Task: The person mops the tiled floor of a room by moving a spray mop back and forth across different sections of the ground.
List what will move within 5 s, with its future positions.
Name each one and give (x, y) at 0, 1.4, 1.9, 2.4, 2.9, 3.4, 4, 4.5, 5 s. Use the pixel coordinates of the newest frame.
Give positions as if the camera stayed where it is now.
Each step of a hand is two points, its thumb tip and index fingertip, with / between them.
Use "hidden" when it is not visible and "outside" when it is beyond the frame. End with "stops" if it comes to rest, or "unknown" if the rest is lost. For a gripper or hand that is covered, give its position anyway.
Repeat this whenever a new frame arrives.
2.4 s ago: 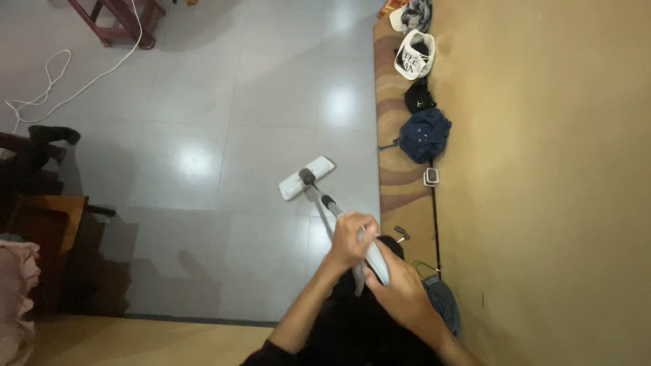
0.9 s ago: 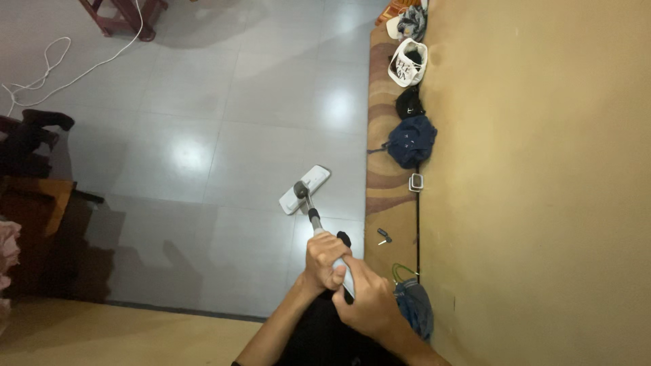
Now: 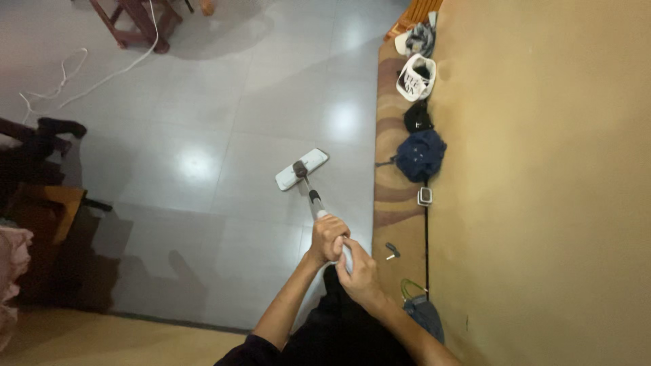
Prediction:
white spray mop: (314, 197) (320, 201) (326, 169) (367, 215) (363, 220) (365, 218) (358, 190) (355, 161) (366, 221)
left hand: (346, 235)/(345, 235) (351, 229)/(346, 237) (354, 207)/(343, 189) (429, 236)/(434, 218) (417, 252)/(415, 247) (414, 266)/(410, 257) (382, 236)/(385, 230) (367, 217)/(367, 198) (392, 231)/(394, 235)
right hand: (341, 253)/(344, 236) (338, 261)/(345, 246) (352, 224)/(356, 197) (418, 257)/(431, 229) (400, 273)/(405, 250) (416, 290)/(402, 275) (383, 256)/(385, 238) (373, 206)/(377, 184) (395, 257)/(414, 226)

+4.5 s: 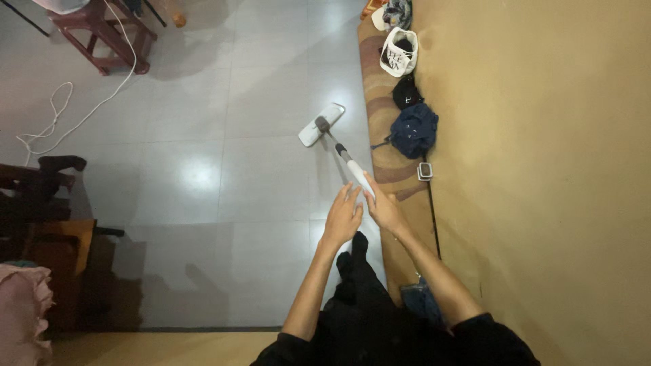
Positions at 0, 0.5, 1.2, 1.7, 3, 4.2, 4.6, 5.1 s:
white spray mop: (342, 150) (353, 209) (348, 232) (357, 202) (338, 183) (356, 224) (353, 223) (310, 168)
left hand: (361, 204)/(359, 185) (381, 215)/(384, 219) (358, 286)/(362, 284) (369, 243)/(375, 243) (351, 224)/(340, 208) (417, 278)/(417, 261) (407, 287)/(412, 267) (350, 205)/(358, 200)
right hand: (366, 192)/(367, 170) (385, 241)/(399, 208) (364, 312)/(366, 305) (375, 249)/(376, 242) (342, 235)/(352, 225) (445, 282)/(442, 274) (434, 290)/(433, 285) (352, 209)/(353, 211)

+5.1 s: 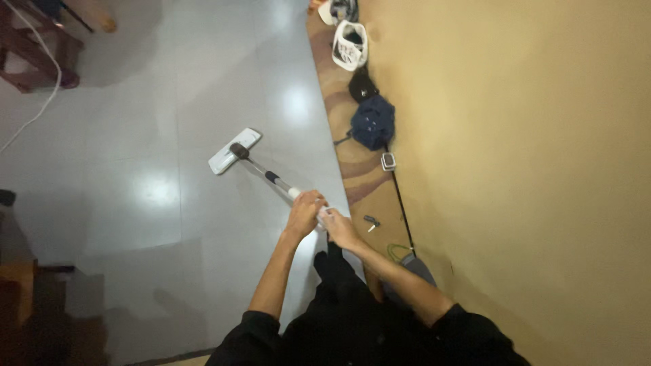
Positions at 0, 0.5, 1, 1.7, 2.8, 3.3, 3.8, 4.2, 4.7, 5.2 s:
white spray mop: (273, 178) (273, 203) (285, 220) (302, 226) (281, 241) (265, 258) (241, 228) (250, 228) (300, 233) (300, 243)
left hand: (319, 211)/(325, 204) (314, 213)/(305, 214) (329, 217)/(321, 222) (367, 245)/(352, 253) (341, 252)/(334, 257) (323, 267)/(312, 276) (281, 247)/(279, 240) (299, 259)/(291, 250) (357, 254)/(344, 244) (355, 284)/(348, 271)
right hand: (321, 214)/(322, 216) (300, 255)/(307, 225) (332, 240)/(338, 237) (385, 268)/(385, 266) (343, 281)/(348, 245) (327, 292)/(332, 289) (282, 261)/(290, 248) (299, 265)/(314, 258) (359, 261)/(374, 252) (360, 289)/(381, 274)

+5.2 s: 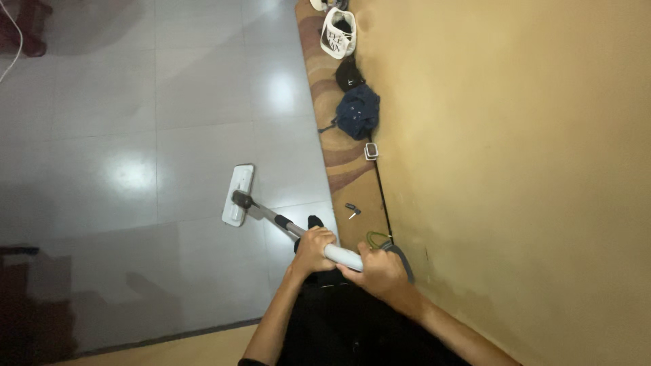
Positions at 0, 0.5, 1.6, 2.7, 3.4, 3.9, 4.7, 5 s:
white spray mop: (283, 222) (251, 204) (271, 204) (302, 124) (190, 15) (160, 5) outside outside
left hand: (336, 263)/(330, 250) (294, 238)/(288, 227) (314, 234)/(295, 238) (357, 167)/(347, 159) (218, 64)/(206, 54) (145, 67)/(154, 60) outside outside
right hand: (341, 266)/(362, 252) (292, 253)/(307, 237) (306, 263)/(312, 254) (344, 180)/(346, 191) (181, 47)/(198, 61) (120, 38)/(122, 53) outside outside

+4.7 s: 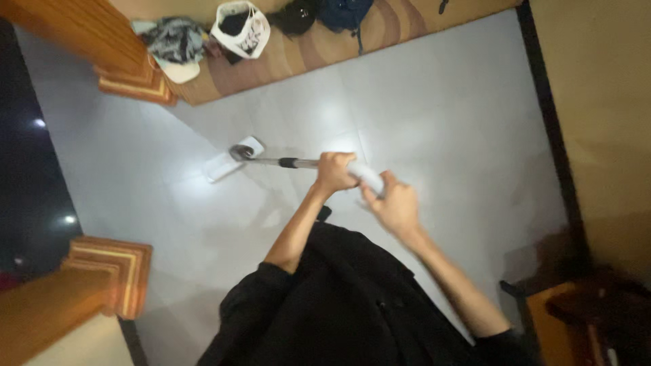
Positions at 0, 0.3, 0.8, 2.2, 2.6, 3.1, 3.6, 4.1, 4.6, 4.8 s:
white spray mop: (288, 163) (264, 196) (218, 237) (256, 240) (260, 207) (338, 156) (493, 106) (638, 58) outside outside
left hand: (365, 173)/(351, 168) (342, 220)/(321, 220) (278, 271)/(260, 269) (335, 280)/(311, 270) (321, 248)/(301, 242) (414, 172)/(386, 176) (564, 149)/(533, 145) outside outside outside
right hand: (363, 183)/(380, 180) (333, 241)/(343, 234) (263, 308)/(274, 284) (315, 306)/(329, 296) (311, 273)/(316, 255) (415, 202)/(420, 194) (567, 165)/(573, 164) outside outside outside

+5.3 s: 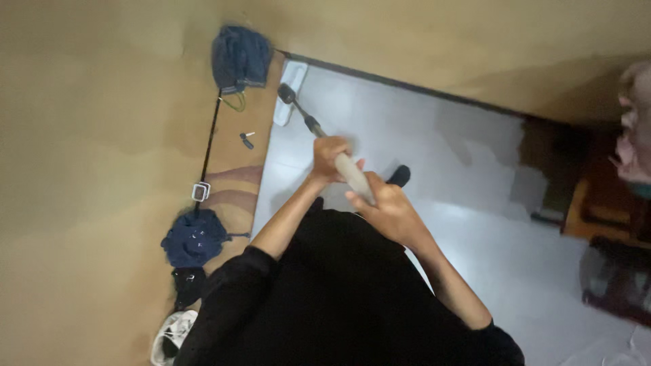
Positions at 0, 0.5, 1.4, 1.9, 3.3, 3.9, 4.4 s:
white spray mop: (311, 123) (341, 162) (352, 166) (419, 198) (410, 183) (415, 176) (412, 183)
left hand: (364, 161)/(344, 158) (398, 231)/(374, 215) (391, 229)/(393, 203) (420, 271)/(426, 252) (397, 253)/(397, 230) (401, 245)/(403, 224) (403, 250)/(401, 232)
right hand: (349, 196)/(359, 187) (366, 250)/(376, 239) (386, 251)/(398, 241) (410, 287)/(421, 281) (380, 260)/(397, 252) (385, 254)/(403, 248) (392, 282)/(409, 262)

